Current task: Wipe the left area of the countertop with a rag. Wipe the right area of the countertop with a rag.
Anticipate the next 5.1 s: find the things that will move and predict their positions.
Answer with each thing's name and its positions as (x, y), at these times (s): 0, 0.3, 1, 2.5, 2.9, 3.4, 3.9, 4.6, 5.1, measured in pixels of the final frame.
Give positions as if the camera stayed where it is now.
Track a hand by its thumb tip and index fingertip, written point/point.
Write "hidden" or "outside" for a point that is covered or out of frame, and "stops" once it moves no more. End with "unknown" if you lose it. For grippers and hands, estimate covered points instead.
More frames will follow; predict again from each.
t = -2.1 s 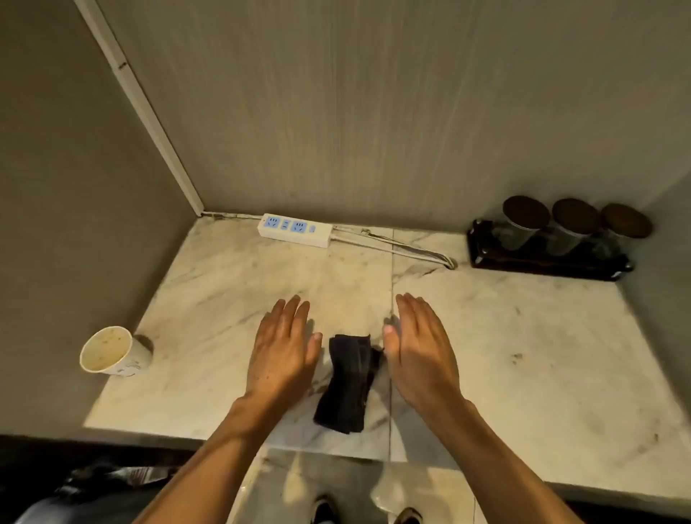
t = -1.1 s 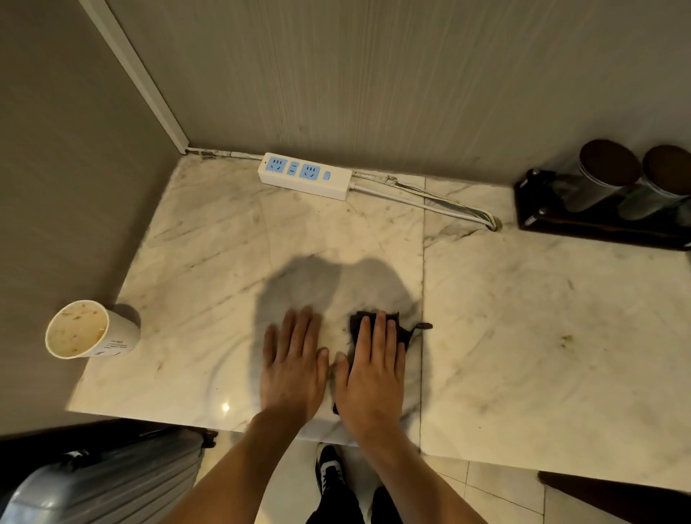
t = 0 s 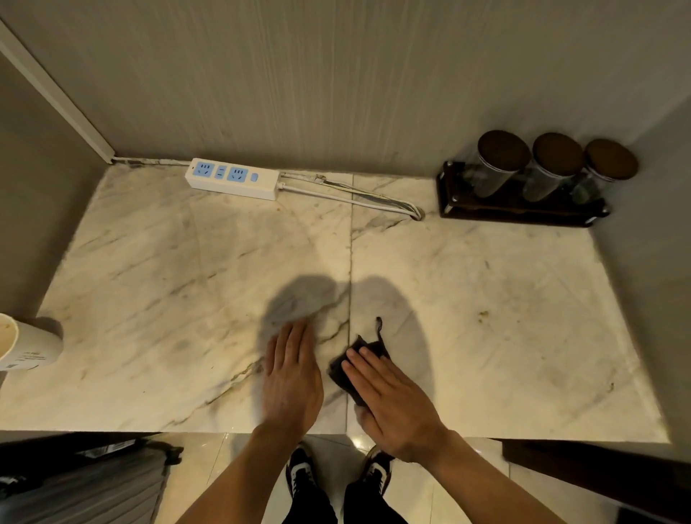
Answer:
black rag: (369, 384) (376, 371) (380, 289) (410, 299) (412, 339) (412, 379) (440, 398) (446, 343) (444, 284)
left hand: (310, 358)/(305, 327) (324, 342)/(316, 319) (337, 343)/(319, 314) (338, 342)/(319, 315) (338, 342)/(318, 316) (341, 340)/(322, 312) (375, 337)/(360, 311) (382, 336)/(361, 311) (382, 337)/(361, 311)
right hand: (359, 402)/(348, 359) (366, 382)/(348, 344) (365, 300)/(356, 265) (396, 294)/(423, 276) (396, 330)/(423, 312) (392, 373)/(411, 342) (423, 404)/(413, 361) (431, 350)/(417, 313) (427, 291)/(419, 258)

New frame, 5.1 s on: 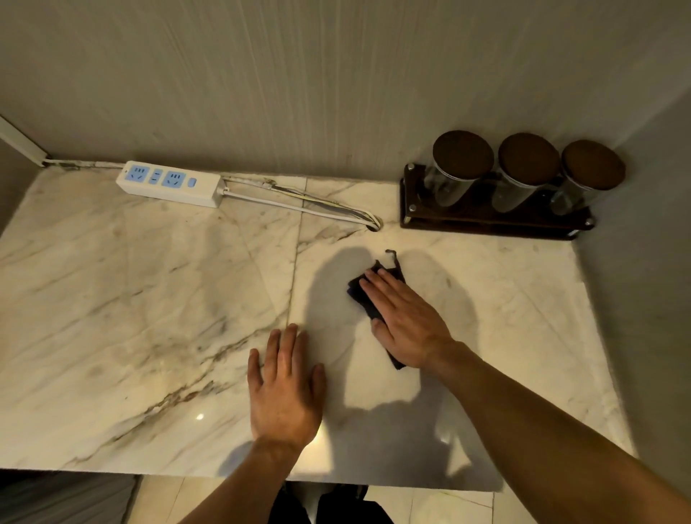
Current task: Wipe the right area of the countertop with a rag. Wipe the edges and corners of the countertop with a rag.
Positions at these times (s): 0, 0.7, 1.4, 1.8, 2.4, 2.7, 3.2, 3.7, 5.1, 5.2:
black rag: (387, 310) (402, 269) (420, 306) (426, 350) (429, 417) (436, 439) (455, 442) (462, 409) (484, 271) (487, 274)
left hand: (317, 367)/(300, 335) (318, 368)/(299, 336) (318, 367)/(300, 338) (318, 366)/(301, 335) (319, 368)/(302, 334) (318, 368)/(301, 334) (378, 371)/(369, 333) (388, 364)/(374, 327) stops
right hand: (373, 315)/(368, 276) (386, 261)/(404, 231) (407, 298)/(443, 278) (417, 341)/(452, 324) (420, 409)/(451, 383) (424, 437)/(441, 395) (445, 449)/(440, 399) (454, 413)/(441, 369) (474, 261)/(497, 236) (480, 264)/(507, 241)

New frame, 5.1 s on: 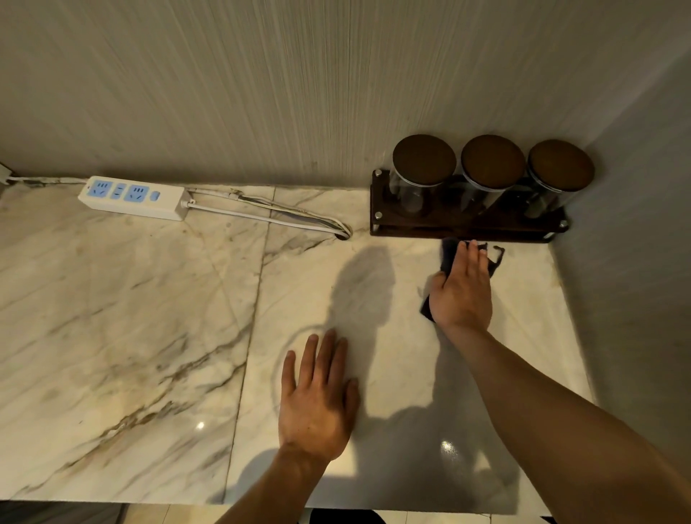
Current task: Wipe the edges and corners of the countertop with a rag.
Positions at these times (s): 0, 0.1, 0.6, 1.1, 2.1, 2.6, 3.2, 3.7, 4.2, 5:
black rag: (455, 278) (459, 281) (468, 318) (474, 398) (505, 462) (506, 436) (502, 330) (512, 283) (530, 305) (561, 437)
left hand: (350, 382)/(340, 344) (350, 382)/(341, 345) (351, 381)/(341, 344) (354, 378)/(340, 338) (399, 385)/(388, 345) (400, 386)/(387, 345) (399, 387)/(386, 348) (400, 387)/(387, 349) (400, 389)/(387, 350) (405, 389)/(391, 346)
right hand: (444, 268)/(467, 241) (450, 271)/(478, 246) (462, 314)/(496, 296) (469, 392)/(505, 373) (493, 462)/(492, 410) (496, 440)/(484, 388) (489, 331)/(481, 288) (495, 276)/(514, 243) (521, 299)/(552, 276) (551, 428)/(583, 393)

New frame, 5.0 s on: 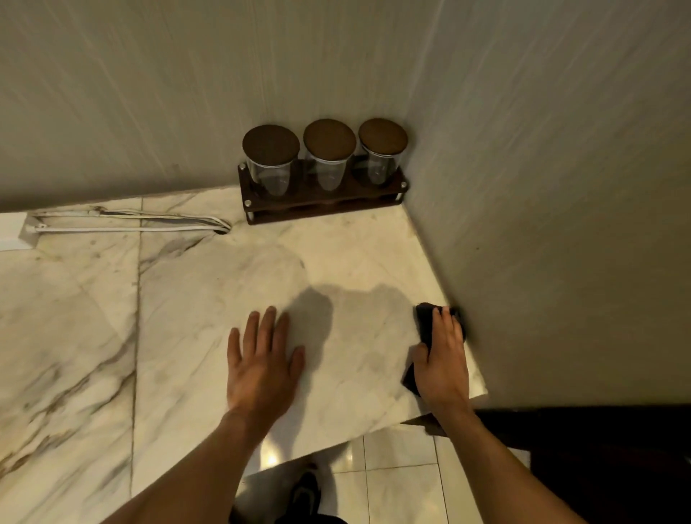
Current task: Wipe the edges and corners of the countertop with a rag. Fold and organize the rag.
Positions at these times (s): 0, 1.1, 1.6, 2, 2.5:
black rag: (432, 348) (363, 494) outside outside (20, 470)
left hand: (299, 347)/(284, 316) (274, 413)/(275, 369) (195, 457)/(199, 467) (18, 512)/(46, 488) outside
right hand: (424, 344)/(440, 309) (365, 479)/(360, 428) (225, 483)/(191, 494) (109, 476)/(69, 517) (65, 411)/(70, 410)

